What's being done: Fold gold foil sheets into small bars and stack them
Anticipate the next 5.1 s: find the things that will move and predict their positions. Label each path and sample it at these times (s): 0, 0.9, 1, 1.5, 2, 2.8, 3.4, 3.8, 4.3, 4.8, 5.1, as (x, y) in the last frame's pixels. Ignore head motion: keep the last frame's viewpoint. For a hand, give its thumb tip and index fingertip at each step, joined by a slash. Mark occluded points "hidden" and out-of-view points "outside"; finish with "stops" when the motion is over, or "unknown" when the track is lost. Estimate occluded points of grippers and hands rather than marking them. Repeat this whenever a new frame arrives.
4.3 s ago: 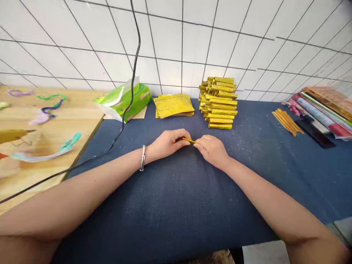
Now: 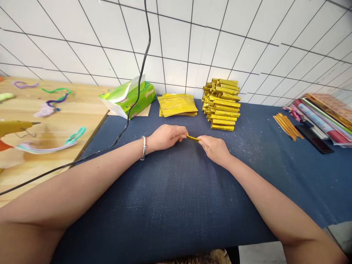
folded gold foil sheet: (193, 138) (195, 140) (196, 140) (196, 143) (195, 136) (196, 133) (193, 132) (191, 132) (191, 130) (192, 125) (191, 126)
left hand: (184, 136)/(185, 138) (191, 141)/(191, 138) (191, 139)/(191, 139) (195, 143)/(191, 144) (187, 136)/(188, 137) (185, 133)/(189, 134) (186, 132)/(189, 133) (187, 131)/(184, 131) (182, 128)/(184, 129) (181, 123)/(180, 123) (179, 123)/(179, 123)
right hand: (201, 142)/(197, 140) (201, 144)/(196, 139) (200, 145)/(196, 139) (199, 145)/(195, 144) (203, 139)/(198, 137) (206, 135)/(201, 131) (196, 134)/(196, 134) (196, 135)/(195, 135) (200, 134)/(196, 132) (202, 130)/(202, 132) (203, 130)/(201, 133)

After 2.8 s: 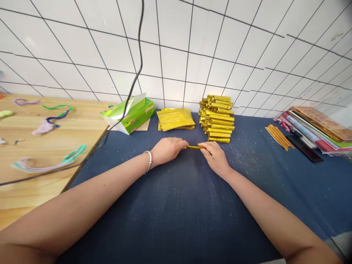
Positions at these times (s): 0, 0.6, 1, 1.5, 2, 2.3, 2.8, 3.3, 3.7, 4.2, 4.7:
folded gold foil sheet: (194, 147) (190, 146) (188, 146) (189, 144) (189, 139) (189, 140) (189, 141) (190, 145) (190, 150) (189, 150) (189, 145)
left hand: (183, 148)/(187, 148) (184, 147)/(187, 147) (185, 145)/(182, 145) (180, 143)/(182, 144) (179, 138)/(178, 137) (178, 138)/(177, 137) (178, 139)/(176, 140) (185, 146)/(182, 147) (190, 152)/(187, 152) (189, 150)/(185, 151) (184, 146)/(183, 146)
right hand: (203, 149)/(198, 145) (194, 148)/(194, 147) (194, 149)/(193, 148) (197, 148)/(194, 146) (200, 144)/(199, 146) (200, 144)/(198, 147) (201, 143)/(201, 148) (196, 147)/(195, 141) (194, 152)/(191, 153) (192, 152)/(194, 153) (195, 149)/(193, 149)

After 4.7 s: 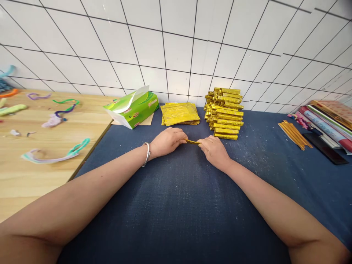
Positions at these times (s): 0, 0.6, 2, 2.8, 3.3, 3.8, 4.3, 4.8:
folded gold foil sheet: (193, 142) (192, 139) (203, 139) (196, 148) stops
left hand: (187, 142)/(187, 142) (183, 138)/(183, 138) (196, 152)/(193, 147) (196, 147)/(189, 146) (194, 145)/(190, 142) (193, 145)/(189, 141) (197, 148)/(191, 144) (196, 147)/(195, 142)
right hand: (198, 146)/(197, 145) (202, 143)/(199, 140) (204, 139)/(207, 137) (197, 149)/(198, 142) (199, 146)/(198, 142) (199, 146)/(199, 140) (199, 150)/(198, 140) (198, 150)/(199, 139)

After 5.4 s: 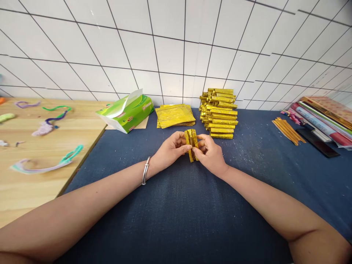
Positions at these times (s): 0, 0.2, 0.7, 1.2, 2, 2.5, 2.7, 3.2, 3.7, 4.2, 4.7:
left hand: (192, 147)/(191, 139) (192, 148)/(189, 140) (192, 147)/(190, 139) (191, 147)/(190, 129) (190, 144)/(190, 129) (190, 144)/(190, 129) (189, 143)/(189, 129) (189, 142)/(189, 129) (187, 140)/(187, 130) (187, 140)/(185, 132) (186, 140)/(187, 128)
right hand: (195, 149)/(197, 138) (196, 148)/(200, 138) (197, 148)/(197, 140) (196, 149)/(196, 141) (196, 149)/(195, 141) (197, 148)/(195, 141) (196, 148)/(194, 141) (196, 149)/(194, 142) (195, 150)/(191, 142) (195, 150)/(191, 142) (194, 151)/(188, 144)

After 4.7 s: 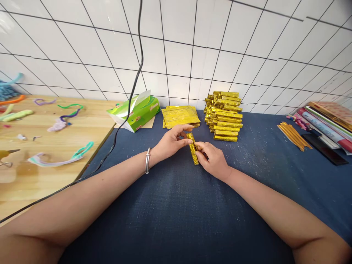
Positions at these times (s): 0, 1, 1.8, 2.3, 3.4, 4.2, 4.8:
folded gold foil sheet: (193, 149) (193, 132) (193, 140) stops
left hand: (192, 141)/(193, 129) (184, 133)/(181, 129) (190, 141)/(188, 139) (190, 139)/(189, 139) stops
right hand: (199, 152)/(194, 146) (209, 141)/(210, 136) (207, 142)/(205, 142) stops

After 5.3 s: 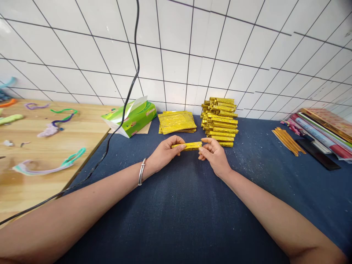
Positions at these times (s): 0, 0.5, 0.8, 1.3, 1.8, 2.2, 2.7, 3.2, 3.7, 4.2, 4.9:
folded gold foil sheet: (187, 146) (188, 147) (187, 147) (185, 151) (181, 152) (182, 152) (182, 153) (181, 155) (185, 153) (185, 150) (186, 148)
left hand: (186, 146)/(185, 146) (186, 149)/(185, 147) (187, 151)/(186, 145) (182, 154)/(182, 150) (175, 153)/(176, 148) (175, 152)/(176, 148) (177, 156)/(175, 152) (178, 161)/(177, 154) (179, 157)/(182, 151) (184, 155)/(189, 150) (183, 152)/(186, 144)
right hand: (201, 148)/(202, 141) (201, 149)/(199, 142) (202, 148)/(199, 143) (196, 155)/(194, 151) (195, 155)/(192, 152) (195, 156)/(193, 153) (193, 160)/(191, 156) (194, 161)/(192, 160) (195, 158)/(192, 152) (195, 161)/(196, 148) (198, 156)/(199, 150)

